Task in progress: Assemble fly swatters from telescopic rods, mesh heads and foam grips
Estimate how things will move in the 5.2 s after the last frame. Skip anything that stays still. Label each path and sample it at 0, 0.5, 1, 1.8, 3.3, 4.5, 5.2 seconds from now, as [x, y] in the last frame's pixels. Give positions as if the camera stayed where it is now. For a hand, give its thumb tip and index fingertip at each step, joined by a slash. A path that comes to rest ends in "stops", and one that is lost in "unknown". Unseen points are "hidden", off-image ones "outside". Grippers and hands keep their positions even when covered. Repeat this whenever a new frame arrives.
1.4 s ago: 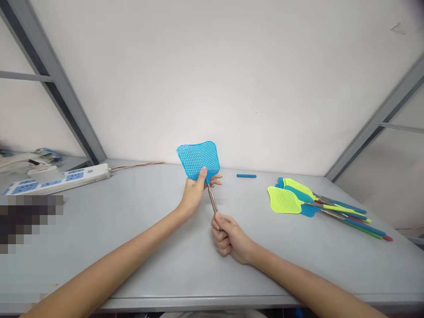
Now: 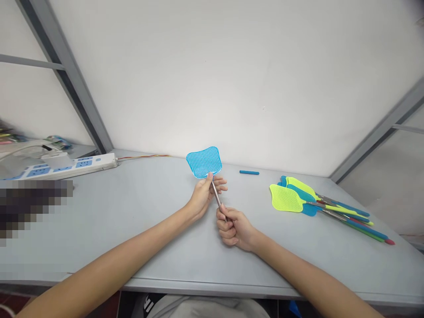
left hand: [213, 173]/[222, 178] [214, 175]/[220, 185] [214, 176]/[219, 186] [214, 177]/[218, 187] [212, 181]/[220, 193] stops

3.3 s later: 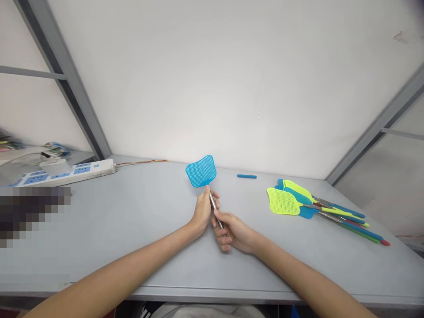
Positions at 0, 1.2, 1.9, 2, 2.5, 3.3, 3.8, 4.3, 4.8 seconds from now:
left hand: [210, 186]/[218, 197] [209, 188]/[217, 197] [209, 189]/[217, 196] [208, 189]/[216, 196] [202, 179]/[213, 187] [209, 181]/[217, 188] stops

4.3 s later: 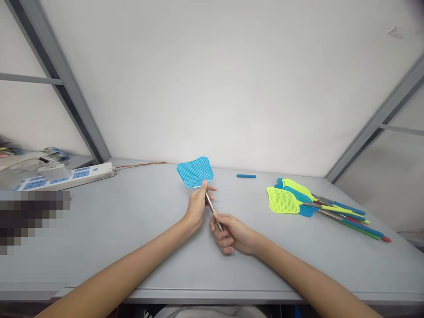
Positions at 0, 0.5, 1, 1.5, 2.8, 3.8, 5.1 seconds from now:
blue mesh fly swatter with metal rod: [198, 176] [198, 177] [198, 177] [198, 177] [192, 170] [179, 164] [118, 149]
blue foam grip: [246, 176] [246, 176] [246, 176] [246, 176] [246, 176] [231, 195] [212, 209]
left hand: [206, 182]/[216, 190] [206, 182]/[216, 190] [206, 183]/[216, 191] [208, 181]/[215, 193] [201, 178]/[210, 187] [188, 172]/[193, 175] [144, 159]/[156, 170]
right hand: [216, 213]/[215, 229] [216, 213]/[214, 229] [216, 213]/[214, 229] [215, 213]/[214, 229] [230, 192]/[225, 199] [234, 194]/[235, 199] [217, 204]/[210, 212]

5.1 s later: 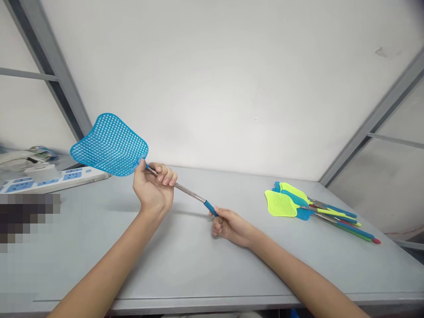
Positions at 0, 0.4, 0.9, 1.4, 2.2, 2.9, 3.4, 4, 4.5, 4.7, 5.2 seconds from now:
blue mesh fly swatter with metal rod: [121, 151] [125, 152] [138, 153] [162, 164] [157, 178] [159, 182] [168, 173] [174, 167] [181, 174] [182, 175] [184, 177]
blue foam grip: [215, 213] [215, 213] [215, 213] [217, 212] [222, 201] [219, 207] [217, 220] [211, 238] [219, 240] stops
left hand: [147, 161]/[159, 173] [150, 163]/[160, 174] [167, 165]/[174, 177] [188, 176]/[195, 185] [184, 179]/[193, 176] [182, 183]/[190, 179] [184, 177]/[190, 178] [182, 172]/[192, 184] [190, 180]/[198, 194] stops
right hand: [219, 208]/[211, 215] [218, 207]/[212, 215] [219, 207]/[212, 214] [220, 208]/[213, 212] [231, 200]/[231, 199] [225, 204]/[219, 211] [218, 213]/[210, 220] [213, 224]/[216, 246] [218, 225]/[224, 250] stops

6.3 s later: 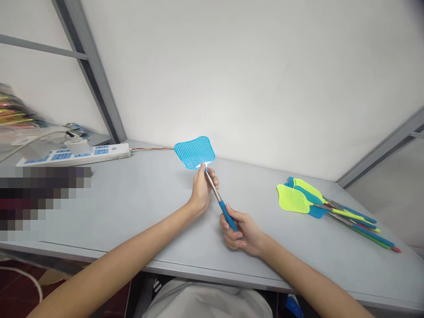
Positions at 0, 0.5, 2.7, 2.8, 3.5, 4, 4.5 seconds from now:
blue mesh fly swatter with metal rod: [198, 157] [190, 159] [191, 174] [186, 180] [189, 176] [192, 180] [194, 184]
blue foam grip: [230, 221] [230, 226] [235, 217] [236, 218] [243, 211] [242, 215] [244, 217]
left hand: [204, 164]/[213, 174] [202, 157]/[216, 169] [190, 159]/[180, 168] [189, 161]/[182, 168] [190, 170]/[192, 171] [197, 176]/[198, 173] [200, 180]/[200, 177]
right hand: [228, 205]/[226, 226] [225, 212]/[222, 228] [229, 205]/[232, 224] [229, 208]/[232, 227] [236, 202]/[238, 220] [234, 207]/[239, 220] [235, 207]/[240, 220]

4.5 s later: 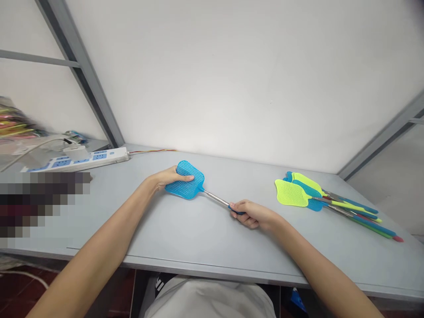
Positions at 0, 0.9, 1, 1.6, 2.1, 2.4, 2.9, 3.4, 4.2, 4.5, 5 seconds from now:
blue mesh fly swatter with metal rod: [189, 184] [195, 180] [196, 181] [196, 186] [203, 220] [202, 221] [201, 219] [201, 216] [192, 213] [189, 215] [188, 215]
blue foam grip: [240, 213] [241, 207] [242, 207] [255, 205] [265, 212] [265, 214] [264, 214] [264, 208] [258, 209] [257, 212] [253, 215]
left hand: [195, 179]/[196, 176] [197, 172]/[192, 164] [199, 173]/[192, 157] [217, 197]/[212, 200] [229, 217]/[219, 223] [230, 217]/[221, 224] [230, 218]/[221, 225] [232, 216]/[223, 218] [228, 214]/[220, 219] [228, 219]/[221, 221] [228, 219]/[220, 222]
right hand: [231, 204]/[237, 216] [234, 199]/[232, 214] [234, 199]/[231, 213] [246, 201]/[240, 209] [256, 212]/[255, 223] [255, 213]/[255, 224] [255, 215]/[255, 224] [255, 197]/[252, 206] [251, 210]/[251, 218] [250, 211]/[249, 221] [246, 212]/[247, 223]

